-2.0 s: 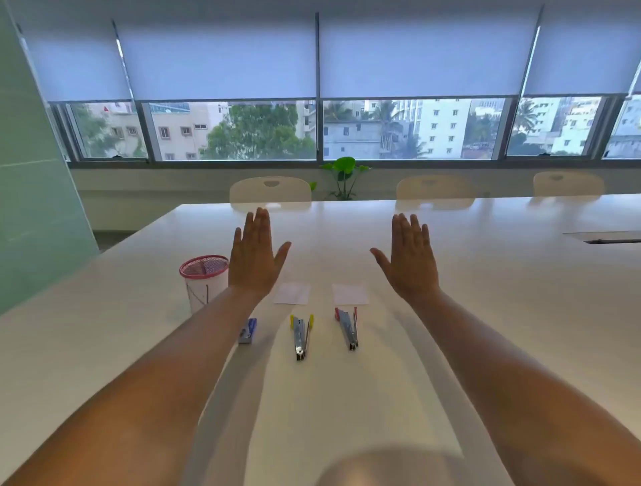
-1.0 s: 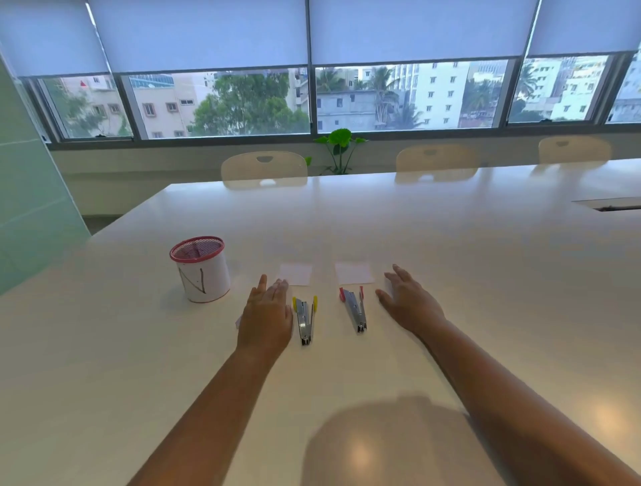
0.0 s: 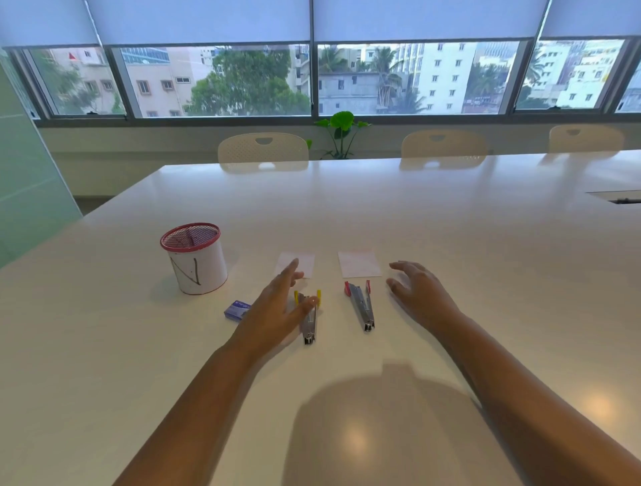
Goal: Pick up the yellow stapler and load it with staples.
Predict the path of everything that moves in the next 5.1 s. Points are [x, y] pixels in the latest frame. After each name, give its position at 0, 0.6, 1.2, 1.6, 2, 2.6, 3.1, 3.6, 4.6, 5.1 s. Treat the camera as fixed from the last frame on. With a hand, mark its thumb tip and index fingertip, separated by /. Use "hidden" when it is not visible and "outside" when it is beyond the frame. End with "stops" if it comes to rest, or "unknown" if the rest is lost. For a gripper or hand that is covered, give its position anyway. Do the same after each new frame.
yellow stapler: [309, 319] [309, 319] [307, 315] [305, 302] [305, 293] [287, 310] [297, 292] [322, 294] [320, 335] [319, 336]
left hand: [317, 295]/[299, 256] [300, 288]/[296, 277] [308, 289]/[291, 272] [295, 268]/[310, 285] [288, 266]/[305, 272] [250, 262]/[277, 272] [226, 249]/[265, 265] [319, 278]/[352, 288] [324, 297]/[334, 315] [321, 293]/[334, 312]
right hand: [390, 280]/[391, 264] [322, 284]/[313, 278] [313, 303]/[310, 293] [312, 294]/[308, 284] [308, 293]/[305, 279] [313, 301]/[314, 290] [343, 276]/[337, 257] [363, 259]/[361, 243] [321, 288]/[317, 285] [319, 288]/[317, 286]

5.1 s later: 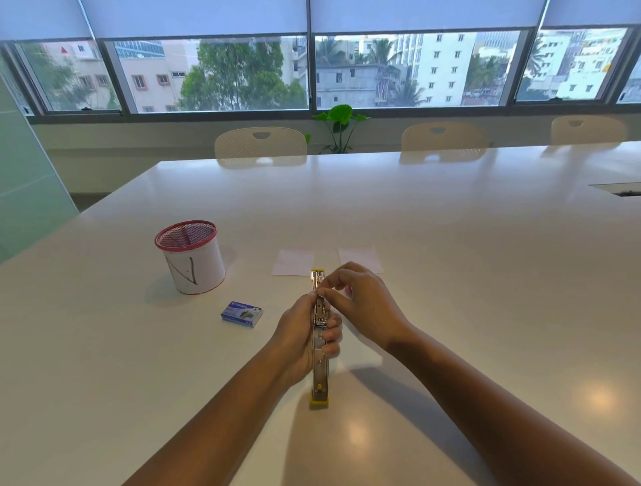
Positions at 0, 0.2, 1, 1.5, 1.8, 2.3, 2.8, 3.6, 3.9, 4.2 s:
blue staple box: [242, 314] [242, 314] [242, 314] [243, 315] [243, 315] [248, 288] [296, 280] [285, 273] [292, 278] [291, 281]
left hand: [321, 292]/[334, 312] [319, 292]/[331, 310] [307, 282]/[325, 292] [248, 259]/[238, 264] [238, 289]/[207, 291] [267, 289]/[236, 278] [302, 275]/[286, 270] [280, 258]/[270, 259] [285, 259]/[281, 270] [281, 260]/[279, 268]
right hand: [318, 287]/[317, 285] [320, 284]/[317, 284] [309, 301]/[303, 297] [310, 307]/[307, 303] [313, 309]/[308, 304] [309, 297]/[312, 279] [306, 299]/[310, 261] [308, 297]/[310, 265] [308, 294]/[309, 262] [308, 295]/[306, 281]

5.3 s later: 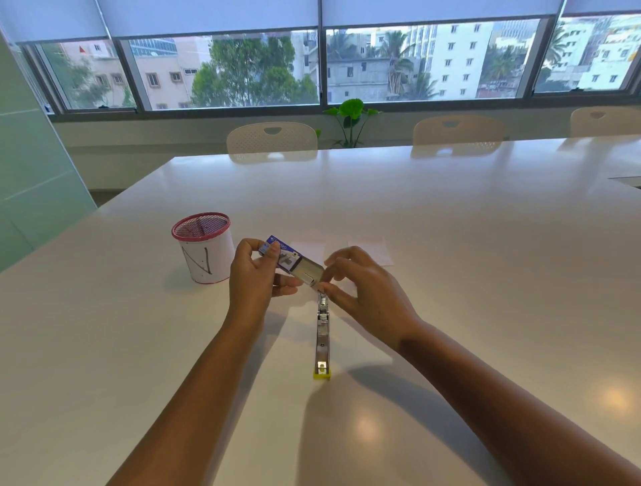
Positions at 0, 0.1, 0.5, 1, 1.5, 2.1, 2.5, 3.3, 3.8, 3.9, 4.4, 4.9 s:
yellow stapler: [322, 329] [322, 329] [322, 329] [322, 329] [322, 329] [322, 329] [322, 329] [322, 329] [322, 329] [322, 329] [322, 329] [342, 326]
blue staple box: [289, 260] [295, 260] [298, 261] [295, 265] [295, 263] [299, 268] [308, 272] [272, 276] [261, 302] [262, 306] [262, 302] [262, 297]
strip of metal staples: hidden hidden hidden [315, 283] [317, 278] [316, 284] [322, 279] [324, 281] [318, 325] [318, 325] [335, 294] [352, 264]
left hand: [274, 240]/[271, 240] [283, 241]/[278, 242] [288, 244]/[281, 244] [277, 247]/[283, 256] [281, 245]/[283, 250] [288, 251]/[286, 249] [300, 255]/[302, 256] [261, 253]/[268, 257] [251, 289]/[246, 291] [255, 282]/[244, 293] [301, 279]/[295, 287] [365, 309]/[318, 298]
right hand: [318, 285]/[318, 277] [317, 289]/[316, 271] [316, 299]/[315, 279] [327, 265]/[334, 261] [326, 274]/[323, 262] [315, 287]/[317, 276] [318, 280]/[324, 271] [320, 285]/[317, 272] [316, 327]/[308, 315] [316, 327]/[308, 317] [324, 306]/[316, 308] [359, 259]/[349, 259]

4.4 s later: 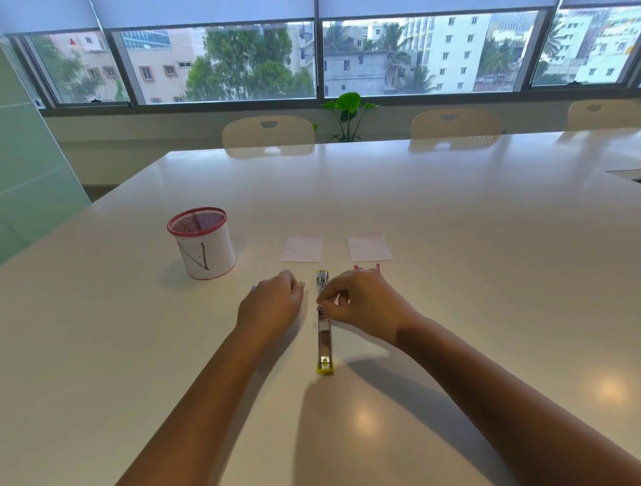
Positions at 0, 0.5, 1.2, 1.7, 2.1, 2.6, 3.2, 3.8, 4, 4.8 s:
yellow stapler: [324, 323] [342, 321] [312, 306] stops
strip of metal staples: [334, 289] [351, 259] [342, 268] [339, 279] [336, 288] [339, 289] [338, 292] [338, 290] [340, 290] hidden
left hand: [300, 274]/[293, 282] [364, 304]/[316, 293] [322, 287]/[321, 300] [318, 293]/[330, 301] [318, 293]/[330, 304] [319, 294]/[328, 307] [320, 297]/[327, 308] [320, 295]/[328, 308] [320, 297]/[327, 309] [318, 293]/[327, 303]
right hand: [323, 301]/[315, 303] [358, 253]/[349, 254] [342, 265]/[338, 258] [342, 276]/[331, 269] [342, 285]/[329, 280] [343, 290]/[330, 282] [344, 292]/[330, 286] [343, 290]/[330, 283] [345, 286]/[332, 283] [345, 286]/[331, 264]

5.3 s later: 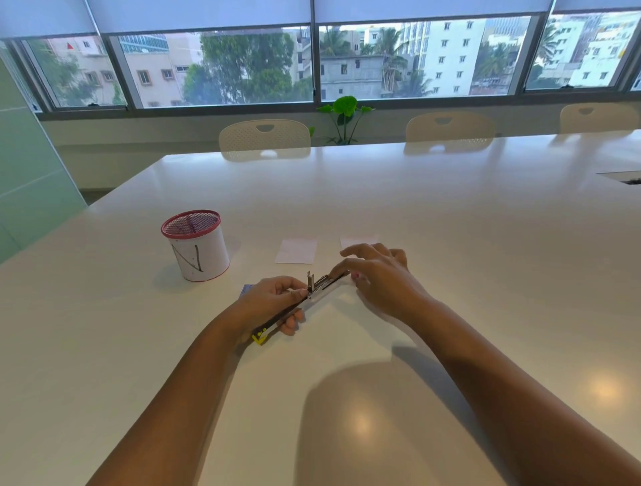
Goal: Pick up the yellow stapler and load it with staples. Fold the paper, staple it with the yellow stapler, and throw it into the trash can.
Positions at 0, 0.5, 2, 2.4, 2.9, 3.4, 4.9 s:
yellow stapler: [303, 300] [294, 302] [286, 296] [283, 292] [315, 275] [334, 262] [339, 285]
left hand: [307, 290]/[314, 296] [299, 292]/[306, 293] [294, 271]/[303, 283] [291, 281]/[297, 272] [320, 279]/[329, 265] [316, 276]/[323, 281] [309, 286]/[311, 284]
right hand: [354, 272]/[330, 271] [355, 270]/[323, 259] [358, 254]/[353, 240] [323, 293]/[316, 258] [300, 304]/[317, 229] [327, 256]/[319, 265] [328, 279]/[352, 280]

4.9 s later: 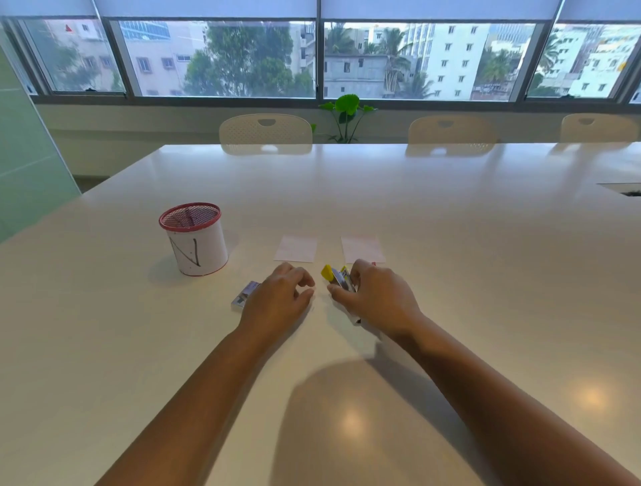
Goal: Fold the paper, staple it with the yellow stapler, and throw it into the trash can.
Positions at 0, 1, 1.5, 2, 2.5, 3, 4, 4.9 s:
small white paper square: [295, 248] [292, 247] [297, 248] [321, 256] [315, 242] [326, 246] [309, 252] [314, 257]
left hand: [310, 286]/[312, 283] [304, 265]/[301, 260] [297, 259]/[299, 265] [307, 258]/[303, 254] [293, 262]/[294, 260] [304, 264]/[304, 266] [309, 260]/[317, 258] [308, 261]/[304, 262]
right hand: [330, 280]/[354, 281] [293, 261]/[300, 230] [303, 249]/[309, 236] [341, 249]/[338, 250] [353, 245]/[353, 240] [339, 250]/[368, 228] [331, 276]/[308, 241] [325, 257]/[323, 245]

